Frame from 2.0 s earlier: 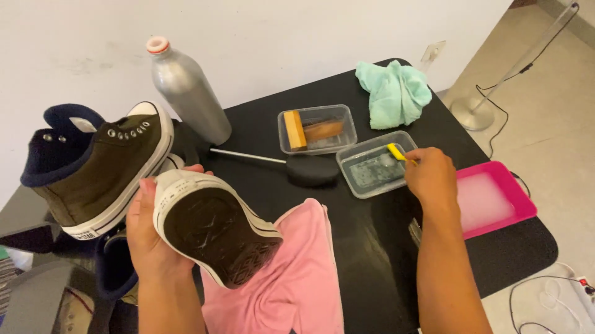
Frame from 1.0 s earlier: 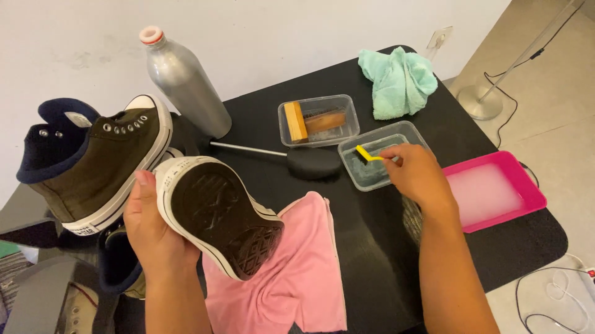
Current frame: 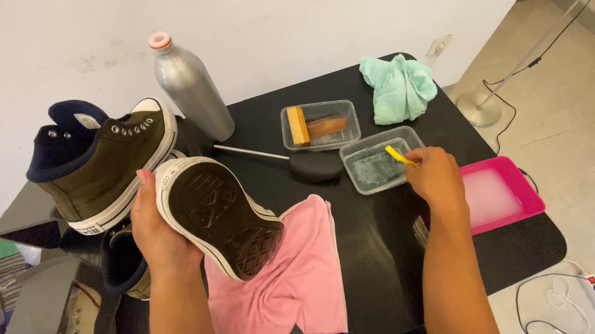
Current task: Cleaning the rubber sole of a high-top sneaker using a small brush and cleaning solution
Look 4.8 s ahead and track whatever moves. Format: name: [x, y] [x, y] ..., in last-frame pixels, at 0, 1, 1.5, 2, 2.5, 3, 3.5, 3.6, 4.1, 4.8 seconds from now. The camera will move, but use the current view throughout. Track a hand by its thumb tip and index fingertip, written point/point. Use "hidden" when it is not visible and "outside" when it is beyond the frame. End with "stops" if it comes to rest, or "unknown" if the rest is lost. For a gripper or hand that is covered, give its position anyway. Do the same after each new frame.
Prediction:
high-top sneaker with dark rubber sole: [218, 217] [217, 218] [218, 217] [217, 215] [210, 220] [214, 217] [213, 217] [215, 215] [210, 218] [263, 277]
small yellow brush: [409, 162] [385, 186] [384, 193] [399, 177] [404, 165] [397, 188] [400, 183] [401, 183] [297, 208] [275, 255]
left hand: [139, 169]/[172, 177] [137, 171]/[171, 176] [137, 173]/[171, 173] [138, 172]/[172, 167] [135, 173]/[174, 168] [138, 174]/[174, 171] [136, 173]/[175, 172] [137, 172]/[175, 171] [134, 176]/[172, 169] [228, 208]/[248, 207]
right hand: [410, 167]/[407, 160] [373, 189]/[375, 179] [369, 192]/[374, 183] [392, 173]/[391, 172] [401, 171]/[406, 164] [396, 193]/[397, 182] [402, 191]/[402, 181] [403, 188]/[399, 179] [310, 210]/[297, 201] [269, 261]/[256, 264]

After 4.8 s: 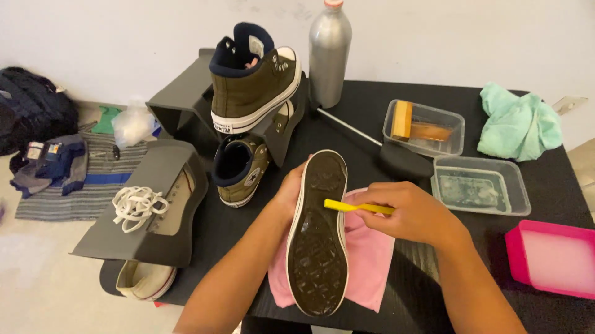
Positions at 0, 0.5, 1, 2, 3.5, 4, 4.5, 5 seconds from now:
small yellow brush: [366, 208] [355, 201] [358, 209] [363, 188] [346, 197] [343, 220] [357, 223] [362, 218]
right hand: [358, 211]/[347, 208] [342, 209]/[341, 210] [342, 217]/[343, 222] [350, 199]/[350, 199] [327, 205]/[325, 199] [336, 231]/[330, 230] [344, 231]/[336, 233] [348, 223]/[343, 224]

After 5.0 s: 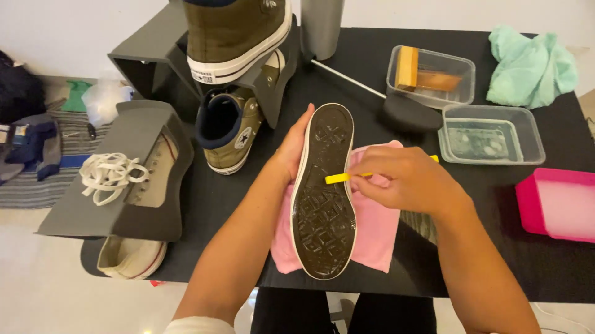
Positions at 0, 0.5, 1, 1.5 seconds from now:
small yellow brush: [370, 173] [378, 189] [377, 189] [368, 188]
left hand: [312, 113]/[338, 127] [314, 108]/[340, 125] [314, 116]/[336, 131] [304, 119]/[299, 146]
right hand: [354, 179]/[348, 181] [365, 204]/[362, 206] [361, 202]/[356, 201] [354, 197]/[344, 197]

